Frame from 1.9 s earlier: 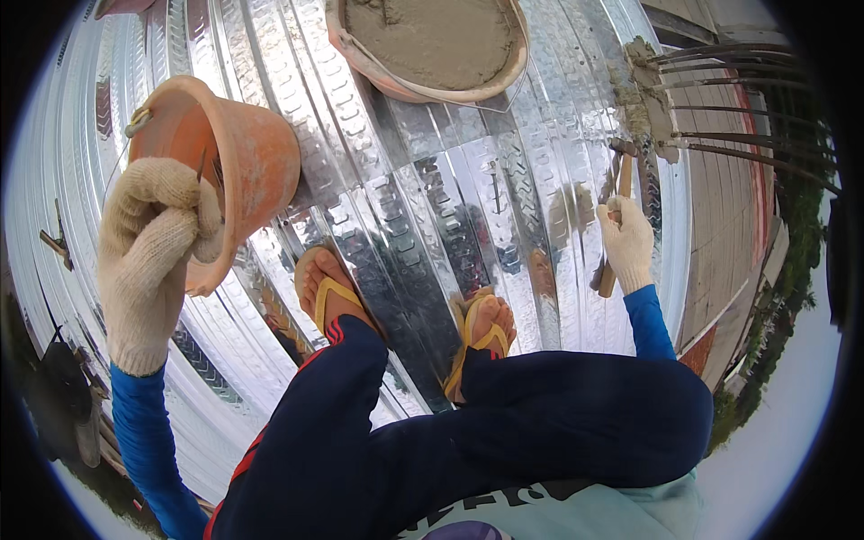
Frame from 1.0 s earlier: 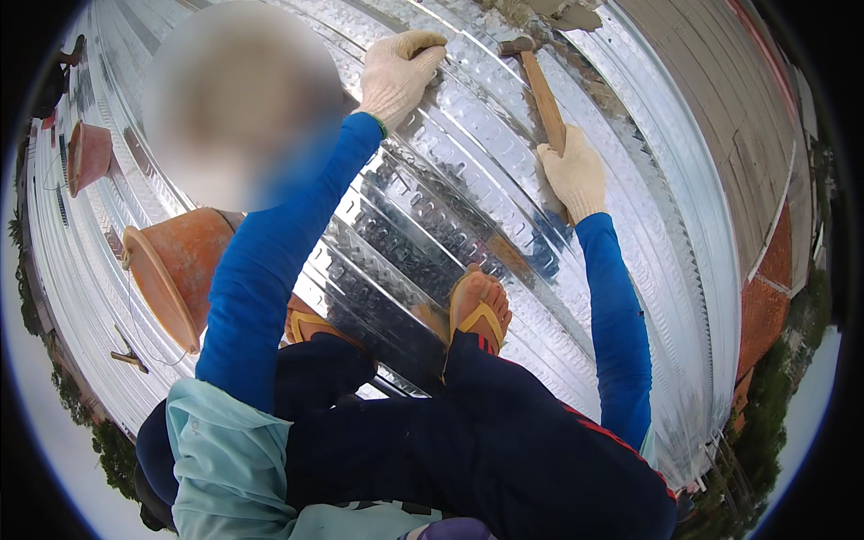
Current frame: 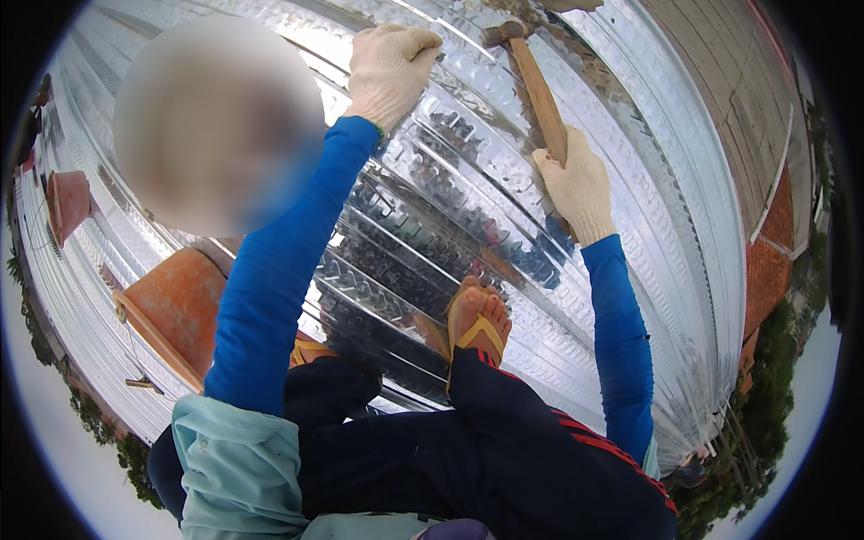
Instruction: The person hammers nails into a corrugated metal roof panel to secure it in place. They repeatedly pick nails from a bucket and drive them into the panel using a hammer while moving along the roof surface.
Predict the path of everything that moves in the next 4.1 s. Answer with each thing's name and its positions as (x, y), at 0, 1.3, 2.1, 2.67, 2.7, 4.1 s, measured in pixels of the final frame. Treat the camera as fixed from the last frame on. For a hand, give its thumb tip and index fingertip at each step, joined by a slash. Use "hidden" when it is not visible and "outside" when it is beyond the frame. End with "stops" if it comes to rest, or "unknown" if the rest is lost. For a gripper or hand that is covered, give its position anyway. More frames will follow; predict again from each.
wooden-handled hammer: (541, 97) (519, 94) (516, 88) (541, 74) (541, 76) (504, 87)
left hand: (435, 49)/(435, 42) (426, 57)/(437, 52) (415, 69)/(397, 31) (411, 87)/(387, 47) stops
right hand: (542, 152)/(559, 127) (533, 139)/(550, 126) (525, 133)/(543, 123) (525, 137)/(543, 130) (524, 137)/(542, 131) (519, 127)/(544, 128)

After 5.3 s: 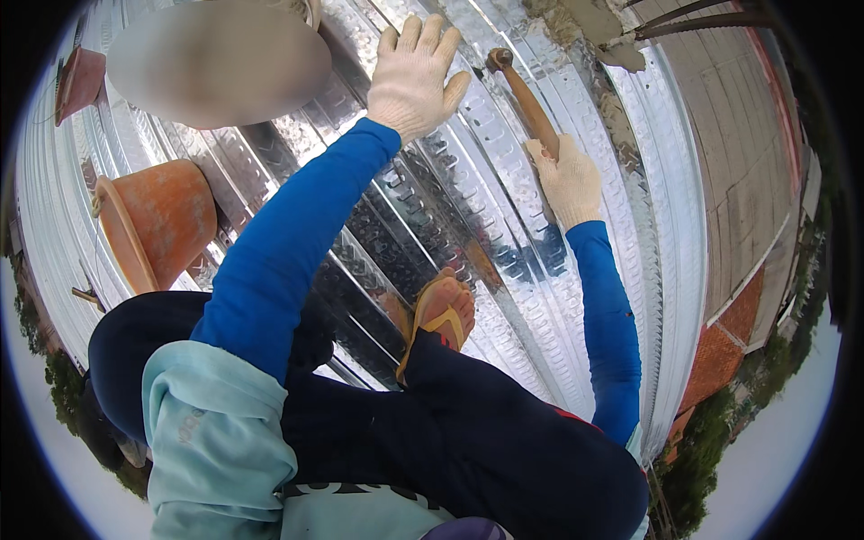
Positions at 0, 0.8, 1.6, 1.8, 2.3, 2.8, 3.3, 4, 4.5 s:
wooden-handled hammer: (533, 112) (531, 106) (529, 109) (564, 104) (528, 105) (578, 138) (593, 165) (500, 133) (529, 172)
left hand: (462, 72)/(455, 33) (456, 69)/(454, 23) (451, 70)/(451, 24) (446, 73)/(447, 26) (447, 76)/(444, 32) (461, 73)/(457, 32) (464, 91)/(463, 47) (455, 79)/(459, 41) (455, 81)/(449, 39)
right hand: (534, 146)/(555, 154) (535, 139)/(556, 150) (529, 140)/(553, 151) (536, 141)/(553, 154) (533, 139)/(557, 150) (562, 172)/(567, 181) (557, 204)/(563, 199) (473, 137)/(475, 145) (505, 196)/(500, 197)

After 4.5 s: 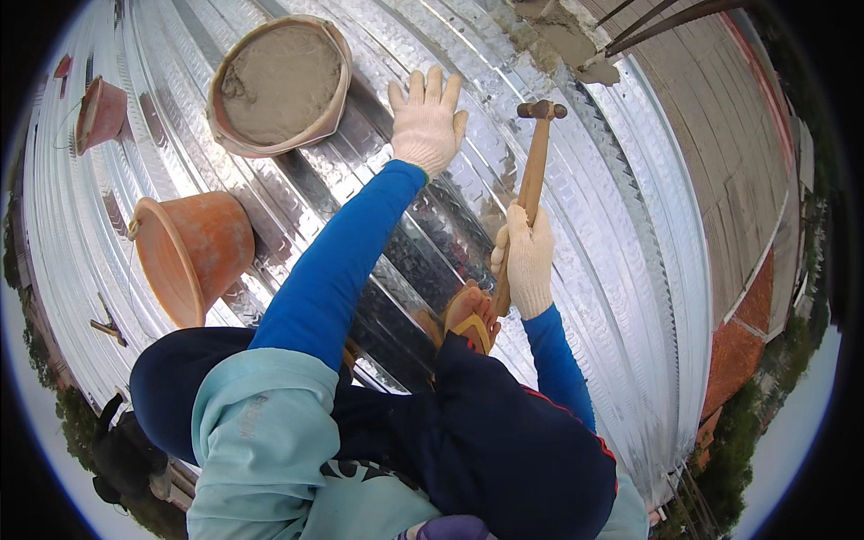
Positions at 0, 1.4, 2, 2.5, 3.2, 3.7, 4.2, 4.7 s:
wooden-handled hammer: (532, 182) (539, 158) outside (499, 104) (594, 486) outside outside (655, 529)
bucket full of wet mortar: (279, 86) (279, 86) (276, 86) (268, 60) (295, 130) (176, 89) (143, 83) (153, 84)
left hand: (461, 113)/(453, 77) (409, 185)/(389, 168) (322, 155)/(317, 135) (271, 59)/(279, 84) (248, 125)/(252, 170) (137, 76)/(152, 124) (121, 75)/(125, 91) (126, 73)/(128, 97)
right hand: (515, 205)/(511, 207) (545, 195)/(553, 188) (597, 72)/(610, 78) (504, 172)/(540, 180) (547, 505)/(531, 513) outside outside outside

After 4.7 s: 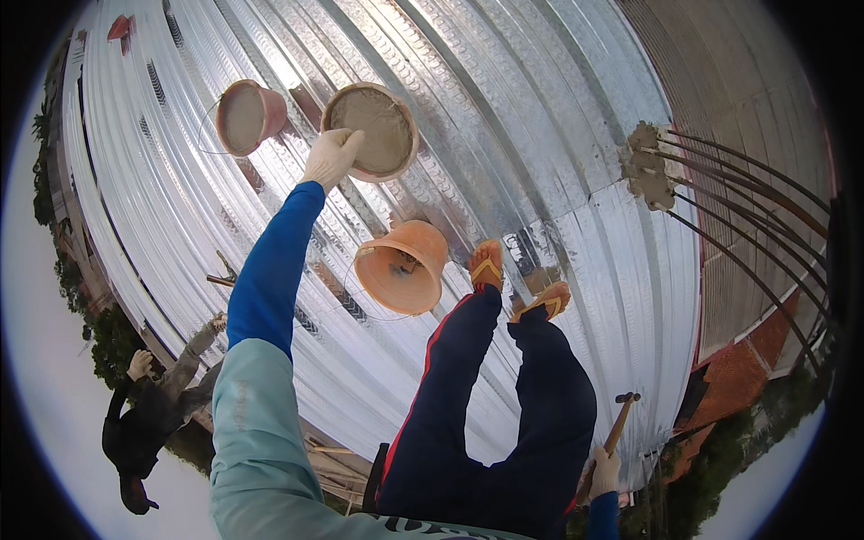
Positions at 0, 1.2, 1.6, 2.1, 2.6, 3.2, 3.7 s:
wooden-handled hammer: (614, 435) (592, 309) (570, 261) (552, 199) (568, 195) (577, 187) (582, 181)
bucket full of wet mortar: (370, 131) (354, 146) stops
left hand: (361, 133)/(353, 146) (555, 27)/(542, 18) (579, 25)/(570, 19) (574, 46)/(590, 46) (589, 75)/(628, 83) stops
right hand: (599, 449)/(599, 454) (585, 305)/(576, 316) (562, 250)/(546, 259) (548, 176)/(532, 176) (567, 170)/(550, 168) (581, 157)/(568, 162) (583, 163)/(569, 164)

